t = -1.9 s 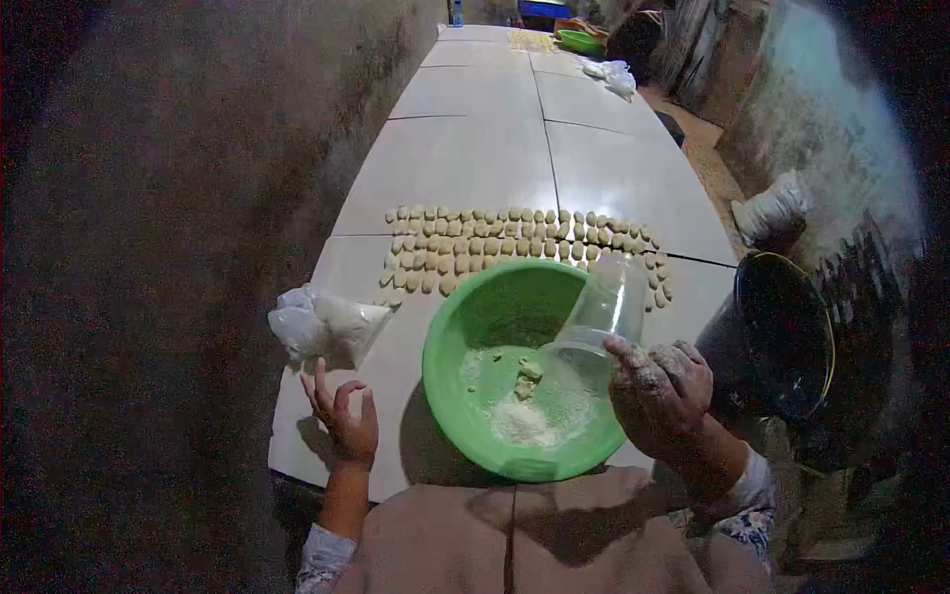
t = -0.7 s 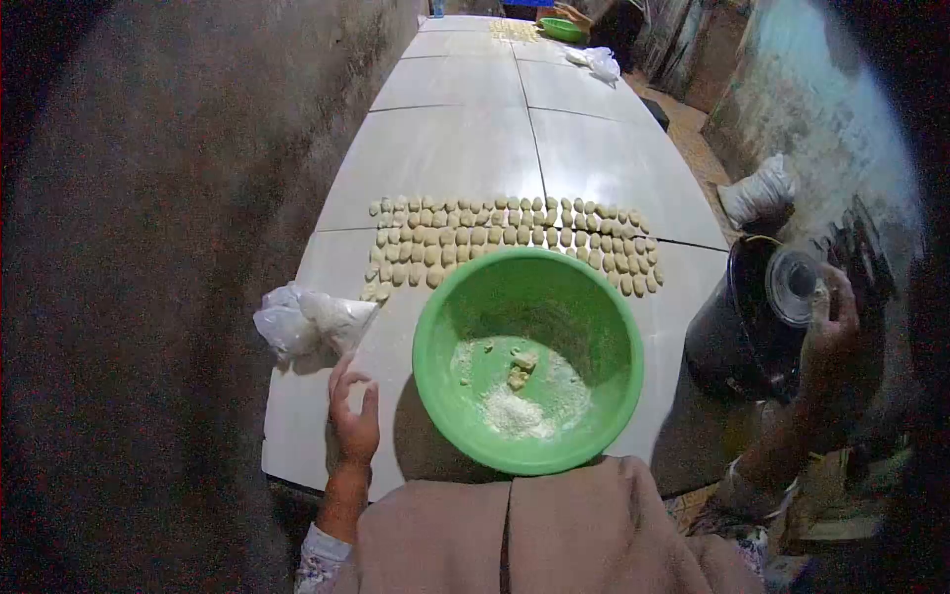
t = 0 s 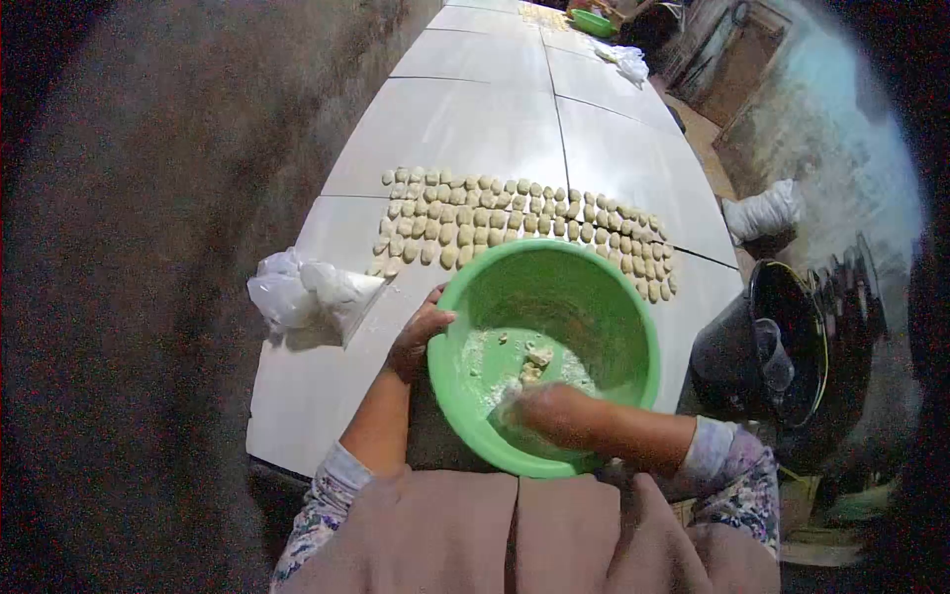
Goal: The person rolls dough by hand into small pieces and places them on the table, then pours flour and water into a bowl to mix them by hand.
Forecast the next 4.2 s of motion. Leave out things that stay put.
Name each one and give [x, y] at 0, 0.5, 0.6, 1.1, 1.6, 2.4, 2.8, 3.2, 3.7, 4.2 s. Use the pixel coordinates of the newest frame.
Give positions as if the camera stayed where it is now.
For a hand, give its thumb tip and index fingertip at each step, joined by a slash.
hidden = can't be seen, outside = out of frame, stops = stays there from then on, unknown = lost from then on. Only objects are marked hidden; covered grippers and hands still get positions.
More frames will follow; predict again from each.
floury lump of dough: [534, 364] [526, 420] [570, 374] [574, 377] [507, 327] [495, 321] [561, 335] [533, 335] [487, 336] [547, 410]
left hand: [448, 310]/[462, 284] [448, 314]/[462, 286] [448, 311]/[464, 283] [450, 323]/[462, 286] [457, 319]/[467, 289] [454, 323]/[463, 282] [451, 327]/[463, 288] [458, 330]/[470, 292] stops
right hand: [533, 426]/[518, 419] [536, 417]/[522, 412] [574, 391]/[564, 385] [579, 387]/[576, 376] [500, 332]/[495, 335] [492, 326]/[486, 324] [552, 360]/[549, 349] [531, 351]/[526, 348] [482, 342]/[483, 348] [575, 435]/[564, 401]

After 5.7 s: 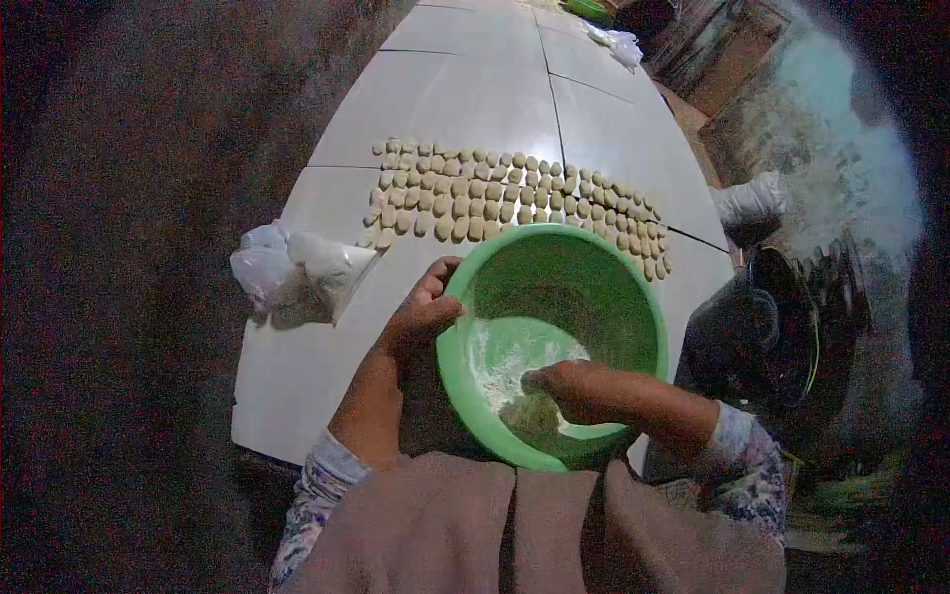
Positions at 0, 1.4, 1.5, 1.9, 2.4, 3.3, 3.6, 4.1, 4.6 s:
floury lump of dough: [531, 408] [526, 378] [505, 394] [529, 415] [524, 401] [529, 406] [545, 386] [547, 396] [523, 428]
right hand: [542, 412]/[532, 392] [535, 387]/[527, 361] [506, 399]/[499, 401] [559, 383]/[544, 364] [552, 368]/[548, 352] [536, 400]/[532, 390] [547, 364]/[531, 340] [565, 400]/[550, 382] [527, 440]/[521, 429]

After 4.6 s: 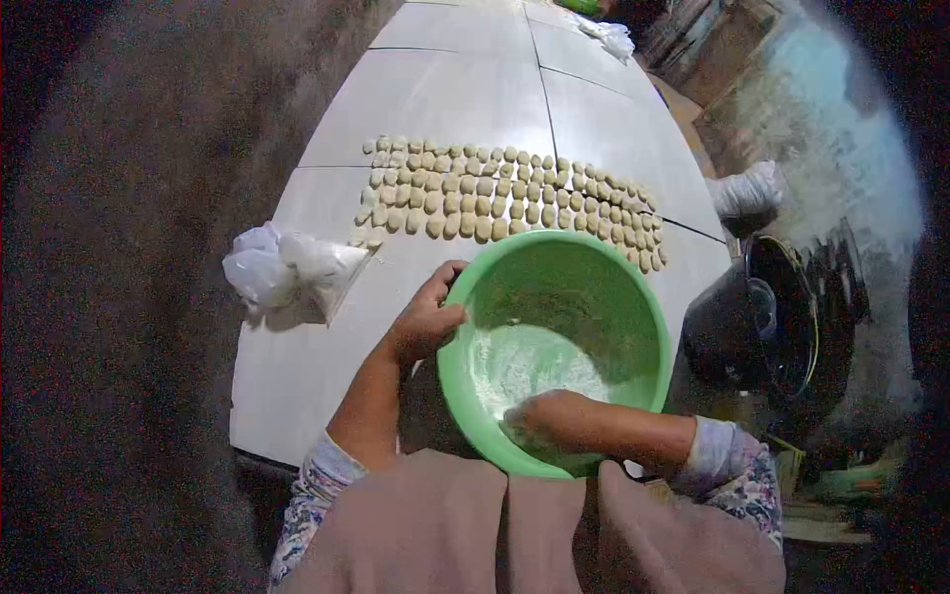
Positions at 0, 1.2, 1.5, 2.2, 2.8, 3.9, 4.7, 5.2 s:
floury lump of dough: [520, 425] [499, 396] [520, 391] [492, 385] [501, 397] [522, 400] [519, 408] [535, 377]
right hand: [524, 436]/[517, 426] [500, 401]/[493, 392] [538, 371]/[540, 357] [491, 384]/[491, 382] [515, 412]/[494, 389] [559, 405]/[540, 380] [530, 421]/[516, 409] [557, 374]/[550, 350]

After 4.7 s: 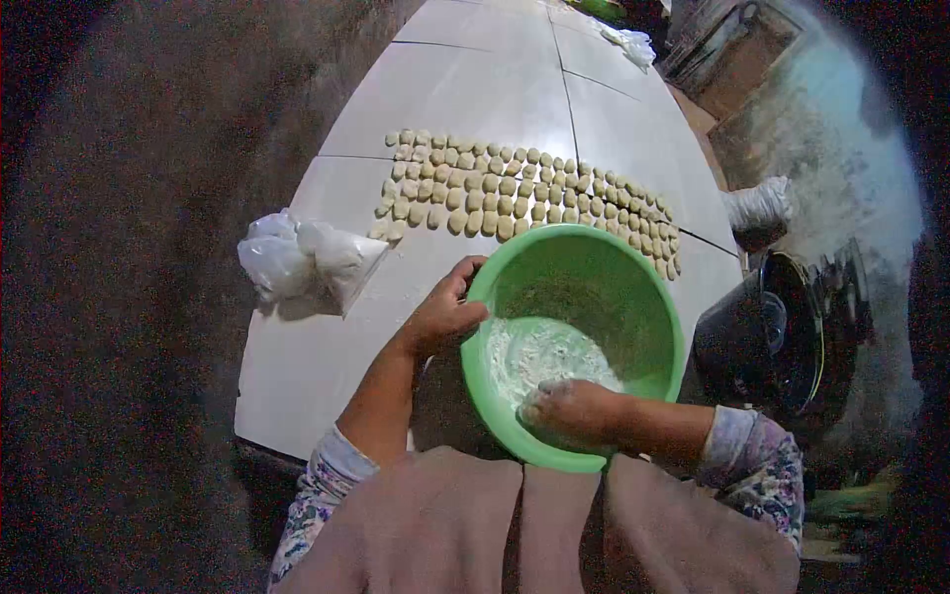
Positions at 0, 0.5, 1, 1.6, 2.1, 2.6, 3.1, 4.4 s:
floury lump of dough: [534, 410] [553, 379] [526, 406] [529, 393] [555, 393] [551, 408] [547, 377] [536, 385]
right hand: [545, 423]/[531, 410] [575, 377]/[569, 353] [538, 406]/[528, 396] [539, 398]/[521, 369] [558, 376]/[567, 358] [576, 400]/[544, 372] [552, 364]/[554, 352] [558, 363]/[551, 356]

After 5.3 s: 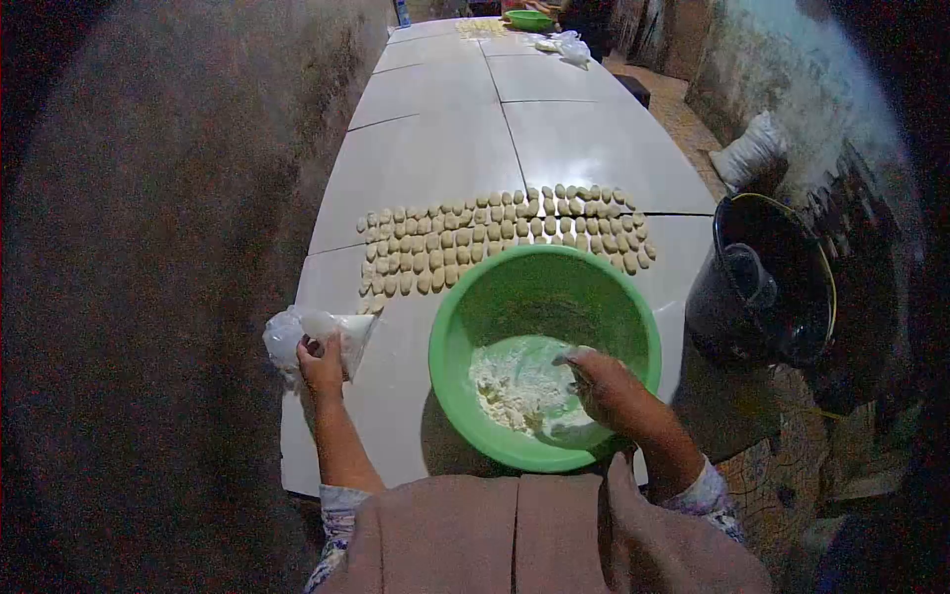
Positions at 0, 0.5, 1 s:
left hand: [333, 331]/[311, 331] [401, 316]/[397, 306] [423, 321]/[421, 315]
right hand: [584, 386]/[563, 366] [555, 384]/[551, 356] [758, 252]/[766, 249]

